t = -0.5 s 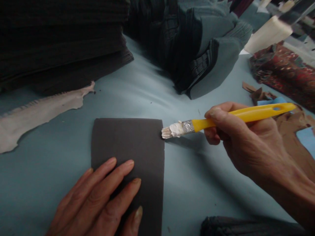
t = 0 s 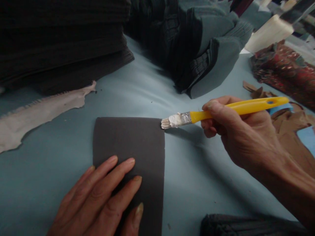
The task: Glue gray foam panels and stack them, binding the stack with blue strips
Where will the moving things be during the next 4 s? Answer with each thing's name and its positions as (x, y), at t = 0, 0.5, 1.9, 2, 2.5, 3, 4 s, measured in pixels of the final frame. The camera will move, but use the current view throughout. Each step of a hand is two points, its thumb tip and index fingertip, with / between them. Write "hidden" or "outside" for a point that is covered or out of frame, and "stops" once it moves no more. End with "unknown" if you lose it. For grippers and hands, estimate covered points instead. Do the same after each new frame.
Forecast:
yellow glue brush: (225, 111) (225, 109) (244, 145) (246, 148) (255, 177) hidden hidden
right hand: (202, 101)/(204, 112) (204, 99)/(207, 109) (204, 130)/(214, 144) (205, 132)/(214, 146) (207, 154)/(216, 170) (208, 193)/(224, 213) unknown

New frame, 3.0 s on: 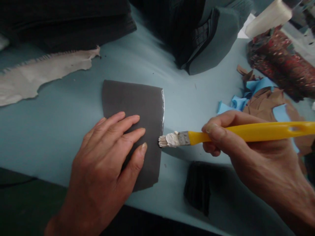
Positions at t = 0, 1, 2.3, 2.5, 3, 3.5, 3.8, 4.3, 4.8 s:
yellow glue brush: (236, 134) (256, 204) (256, 198) (259, 223) (253, 127) (247, 139) (255, 139) (244, 154) (234, 87)
right hand: (195, 121)/(205, 138) (191, 179)/(207, 200) (198, 169)/(206, 191) (197, 191)/(209, 217) (205, 114)/(213, 130) (197, 125)/(207, 143) (206, 125)/(212, 144) (197, 140)/(205, 159) (198, 79)/(206, 96)

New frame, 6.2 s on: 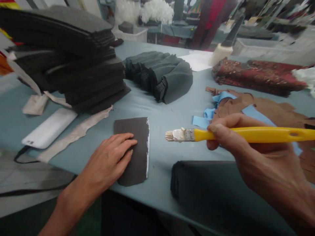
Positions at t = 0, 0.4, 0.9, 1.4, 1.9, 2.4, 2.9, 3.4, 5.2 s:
yellow glue brush: hidden (184, 117) (169, 116) (184, 115) (217, 125) (241, 137) (190, 123) (169, 107) hidden
gray foam panel: (132, 149) (132, 149) (132, 149) (132, 149) (130, 143) (127, 133) (127, 139) (130, 139) (130, 139)
left hand: (131, 150)/(136, 144) (125, 153)/(136, 145) (124, 150)/(137, 146) (120, 154)/(135, 147) (113, 160)/(128, 145) (139, 142)/(127, 139) (130, 144)/(130, 138) (127, 141)/(135, 137) (128, 142)/(135, 137)

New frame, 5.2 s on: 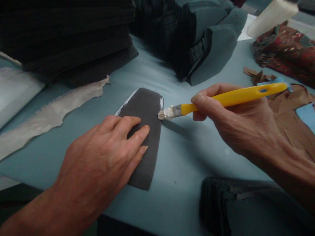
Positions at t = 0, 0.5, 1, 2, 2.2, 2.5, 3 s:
yellow glue brush: hidden hidden hidden outside hidden (226, 208) (224, 149)

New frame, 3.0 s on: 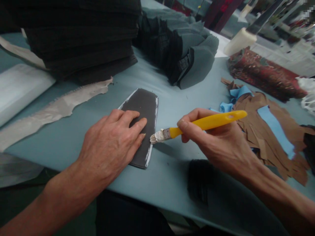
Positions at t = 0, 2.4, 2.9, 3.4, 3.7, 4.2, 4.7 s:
gray foam panel: (136, 127) (138, 122) (130, 97) (222, 105) outside hidden hidden
left hand: (141, 131)/(143, 123) (121, 153)/(139, 136) (120, 113)/(120, 103) unknown

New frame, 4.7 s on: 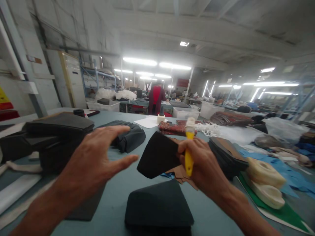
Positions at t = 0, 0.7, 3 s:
yellow glue brush: (190, 147) (204, 171) (198, 181)
gray foam panel: (160, 155) (169, 166) (173, 179)
left hand: (136, 157)/(130, 134) (142, 177)/(131, 165) (148, 224)/(144, 178)
right hand: (182, 154)/(180, 156) (188, 168)/(200, 170) (186, 180)/(194, 181)

